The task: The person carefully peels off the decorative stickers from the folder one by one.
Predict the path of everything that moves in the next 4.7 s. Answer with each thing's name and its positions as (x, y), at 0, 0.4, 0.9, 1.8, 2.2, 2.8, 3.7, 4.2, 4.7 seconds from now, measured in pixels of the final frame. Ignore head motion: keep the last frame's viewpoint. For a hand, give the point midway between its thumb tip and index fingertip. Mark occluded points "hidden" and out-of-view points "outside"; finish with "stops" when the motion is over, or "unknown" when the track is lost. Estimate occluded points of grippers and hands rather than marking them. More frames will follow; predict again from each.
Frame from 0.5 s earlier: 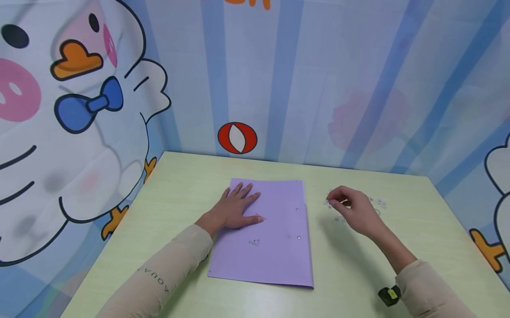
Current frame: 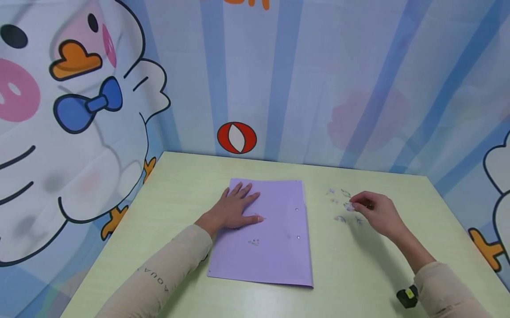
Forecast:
small purple sticker: (348, 206) (364, 212) (371, 220) (371, 222) hidden hidden (371, 222) stops
right hand: (344, 200) (358, 204) (362, 213) (361, 213) (354, 208) (322, 199) (266, 212) (257, 213) (257, 214)

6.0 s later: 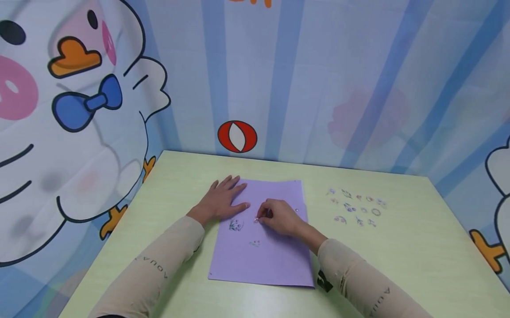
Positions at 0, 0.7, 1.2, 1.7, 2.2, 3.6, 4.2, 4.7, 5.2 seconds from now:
pink branch-shaped sticker: (257, 219) (258, 218) (267, 215) (277, 211) (285, 207) (311, 199) (349, 203) (378, 215) (382, 220)
right hand: (258, 214) (260, 211) (268, 207) (274, 202) (282, 199) (310, 195) (344, 198) (370, 207) (373, 214)

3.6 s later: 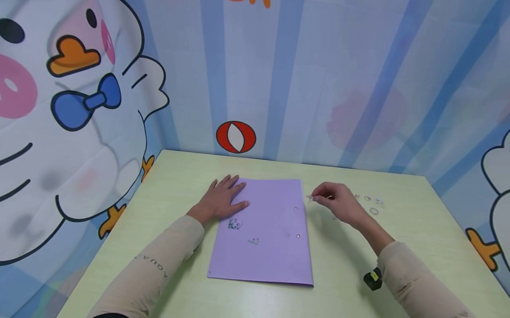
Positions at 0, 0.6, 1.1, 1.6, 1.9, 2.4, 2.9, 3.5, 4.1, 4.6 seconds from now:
pink branch-shaped sticker: (310, 198) (347, 202) (376, 214) (380, 219) stops
right hand: (308, 194) (343, 197) (368, 206) (371, 213) (373, 212) (376, 211) (362, 204) (317, 196) (292, 199) (273, 203)

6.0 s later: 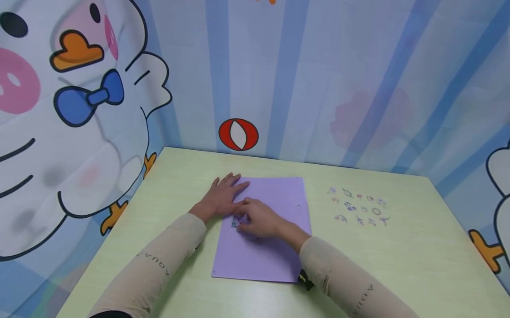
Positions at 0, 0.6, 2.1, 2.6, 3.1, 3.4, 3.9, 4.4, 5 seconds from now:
large green patterned sticker: (236, 223) (236, 222) (236, 223) (237, 224) (244, 224) (250, 217) (263, 206) (292, 196) (331, 193)
right hand: (237, 217) (237, 217) (235, 214) (237, 213) (249, 212) (255, 210) (269, 201) (295, 192) (330, 191)

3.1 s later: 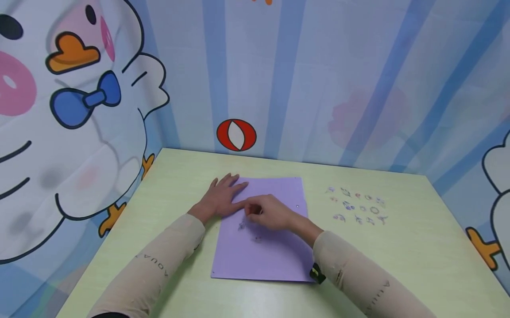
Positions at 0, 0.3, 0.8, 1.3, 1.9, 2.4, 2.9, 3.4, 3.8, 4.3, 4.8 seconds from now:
large green patterned sticker: (242, 224) (249, 217) (262, 206) (291, 196) (329, 193) (339, 212) (348, 231) (349, 234) stops
right hand: (247, 212) (254, 210) (268, 201) (294, 192) (328, 190) (338, 204) (344, 219) (344, 223) (344, 222) (344, 218) (332, 212)

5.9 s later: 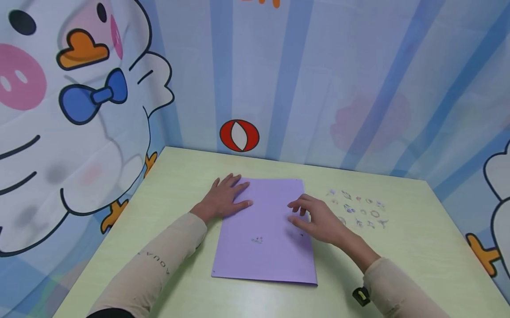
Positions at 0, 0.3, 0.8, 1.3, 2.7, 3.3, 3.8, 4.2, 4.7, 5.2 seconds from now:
small floral sticker: (257, 239) (257, 239) (257, 239) (257, 240) (257, 241) (257, 241) (263, 237) (268, 233) (274, 229) (292, 216)
right hand: (285, 209) (275, 211) (261, 226) (257, 236) (259, 235) (259, 234) (263, 228) (268, 224) (276, 220) (289, 213)

